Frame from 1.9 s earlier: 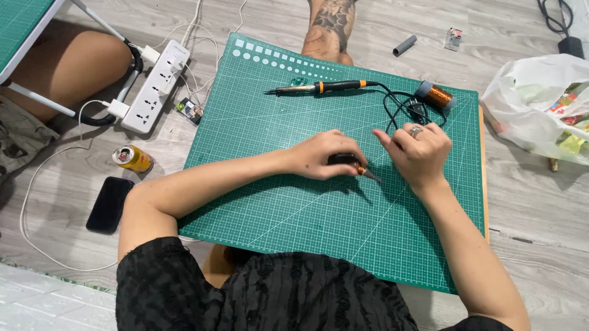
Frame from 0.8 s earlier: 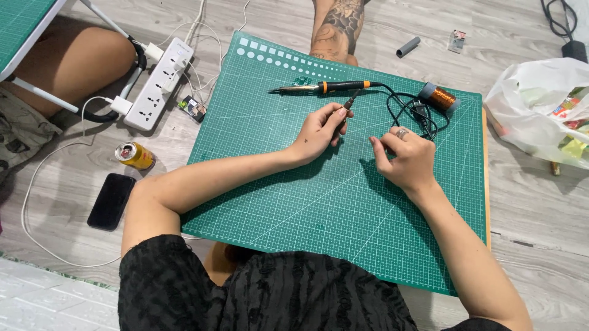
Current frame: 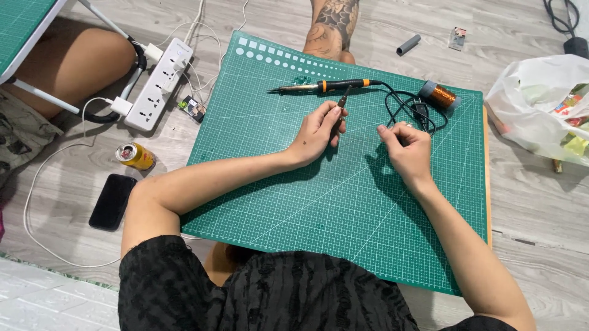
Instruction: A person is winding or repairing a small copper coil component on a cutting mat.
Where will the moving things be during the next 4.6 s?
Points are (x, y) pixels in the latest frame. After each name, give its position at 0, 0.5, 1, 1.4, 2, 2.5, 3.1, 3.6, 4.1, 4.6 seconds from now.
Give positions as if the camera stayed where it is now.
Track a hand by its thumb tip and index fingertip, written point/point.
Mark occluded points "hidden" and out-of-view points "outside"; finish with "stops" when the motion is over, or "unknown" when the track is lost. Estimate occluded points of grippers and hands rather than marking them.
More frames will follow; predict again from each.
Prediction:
screwdriver wound with copper wire: (339, 112) (335, 111) (337, 117) (331, 112) (321, 118) (321, 117) (320, 117) (322, 118) (319, 116) (323, 122)
left hand: (335, 107)/(347, 116) (345, 111)/(348, 120) (348, 117)/(349, 129) (339, 112)/(342, 123) (325, 96)/(330, 107) (324, 95)/(328, 105) (323, 94)/(328, 104) (322, 95)/(326, 103) (319, 93)/(323, 101) (329, 100)/(333, 108)
right hand: (381, 129)/(384, 147) (387, 127)/(387, 146) (395, 124)/(394, 134) (386, 133)/(395, 111) (349, 156)/(341, 154) (347, 158)/(337, 151) (332, 164)/(321, 163) (374, 150)/(368, 151) (368, 168)/(368, 180) (376, 141)/(381, 146)

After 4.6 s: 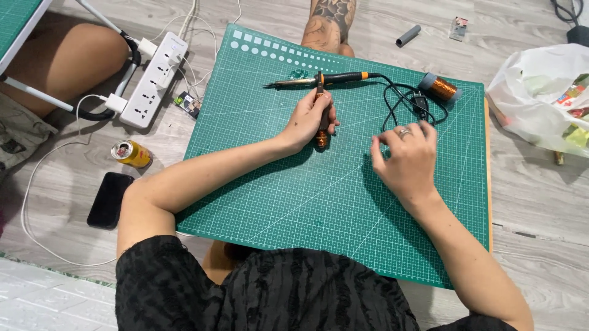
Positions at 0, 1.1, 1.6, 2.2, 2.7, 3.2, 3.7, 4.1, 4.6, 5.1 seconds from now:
right hand: (376, 136)/(381, 141) (335, 185)/(329, 191) (401, 145)/(399, 153) (349, 152)/(346, 143) (338, 160)/(328, 162) (399, 141)/(382, 138) (368, 153)/(350, 129) (352, 143)/(341, 141) (341, 159)/(333, 162) (390, 142)/(380, 139)

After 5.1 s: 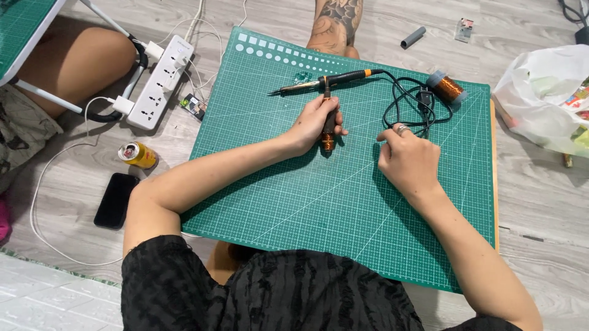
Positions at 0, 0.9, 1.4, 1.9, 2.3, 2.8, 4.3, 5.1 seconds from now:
right hand: (393, 142)/(383, 139) (360, 151)/(342, 148) (397, 133)/(379, 127) (379, 145)/(354, 117) (354, 146)/(341, 140) (344, 158)/(343, 155) (370, 134)/(359, 111) (362, 157)/(347, 167)

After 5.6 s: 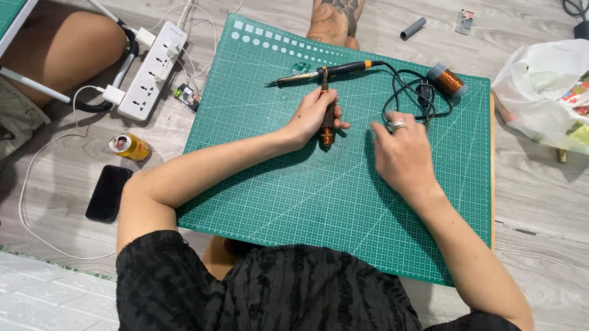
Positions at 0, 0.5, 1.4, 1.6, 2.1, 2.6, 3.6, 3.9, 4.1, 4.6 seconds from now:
screwdriver wound with copper wire: (328, 113) (328, 112) (328, 115) (328, 114) (328, 115) (330, 117) (342, 135) (344, 138) (347, 149) (350, 158)
left hand: (332, 90)/(336, 99) (333, 89)/(336, 99) (335, 91)/(338, 103) (336, 92)/(338, 103) (336, 91)/(339, 103) (339, 95)/(341, 105) (351, 139)/(351, 147) (354, 144)/(351, 142) (355, 155)/(357, 146) (350, 159)/(361, 152)
right hand: (380, 134)/(373, 124) (345, 153)/(340, 160) (343, 146)/(339, 140) (360, 145)/(345, 138) (347, 171)/(327, 170) (401, 130)/(395, 125) (359, 155)/(357, 148) (357, 160)/(355, 157) (361, 160)/(356, 156) (367, 148)/(364, 147)

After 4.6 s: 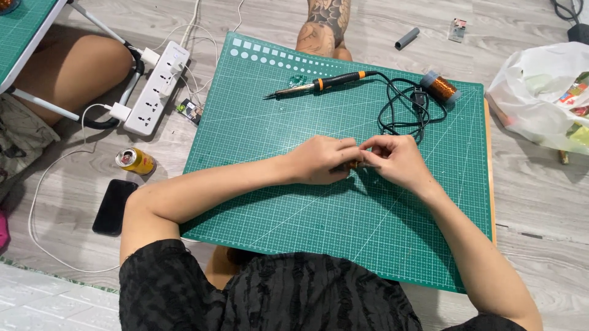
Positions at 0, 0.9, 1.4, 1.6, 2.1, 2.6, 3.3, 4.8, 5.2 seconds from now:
screwdriver wound with copper wire: (347, 165) (349, 150) (350, 145) (351, 145) (350, 147) (344, 132) (352, 139) (348, 129) (348, 123)
left hand: (347, 165)/(357, 159) (352, 158)/(361, 131) (356, 152)/(354, 136) (356, 152)/(354, 136) (354, 154)/(355, 139) (353, 140)/(353, 125) (357, 143)/(362, 131) (353, 133)/(354, 125) (354, 127)/(356, 117)
right hand: (363, 155)/(360, 153) (366, 138)/(365, 141) (369, 137)/(367, 139) (371, 136)/(367, 136) (374, 134)/(370, 133) (364, 146)/(361, 147) (366, 131)/(366, 130) (366, 137)/(364, 140) (365, 135)/(362, 137)

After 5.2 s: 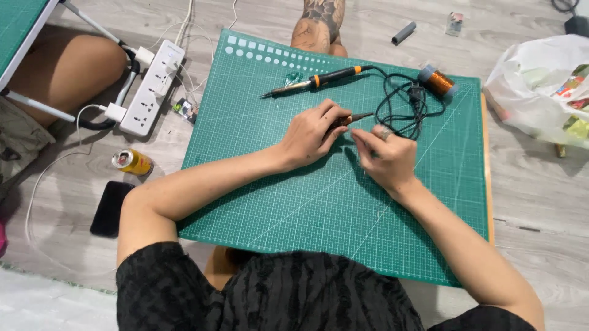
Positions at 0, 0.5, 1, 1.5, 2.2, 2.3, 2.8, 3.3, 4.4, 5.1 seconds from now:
screwdriver wound with copper wire: (341, 121) (342, 130) (348, 136) (345, 142) (343, 130) (343, 129) (346, 131) (349, 145) (341, 125) (349, 141)
left hand: (348, 125)/(350, 115) (349, 134)/(352, 121) (351, 142)/(355, 132) (352, 151)/(358, 131) (348, 135)/(348, 123) (348, 134)/(348, 122) (351, 137)/(354, 125) (354, 153)/(358, 135) (348, 130)/(349, 116) (356, 147)/(361, 133)
right hand: (359, 133)/(356, 135) (354, 139)/(353, 136) (360, 128)/(359, 125) (365, 127)/(364, 129) (357, 138)/(352, 140) (360, 137)/(353, 138) (366, 136)/(355, 132) (371, 124)/(370, 126) (369, 138)/(352, 138) (366, 131)/(359, 124)

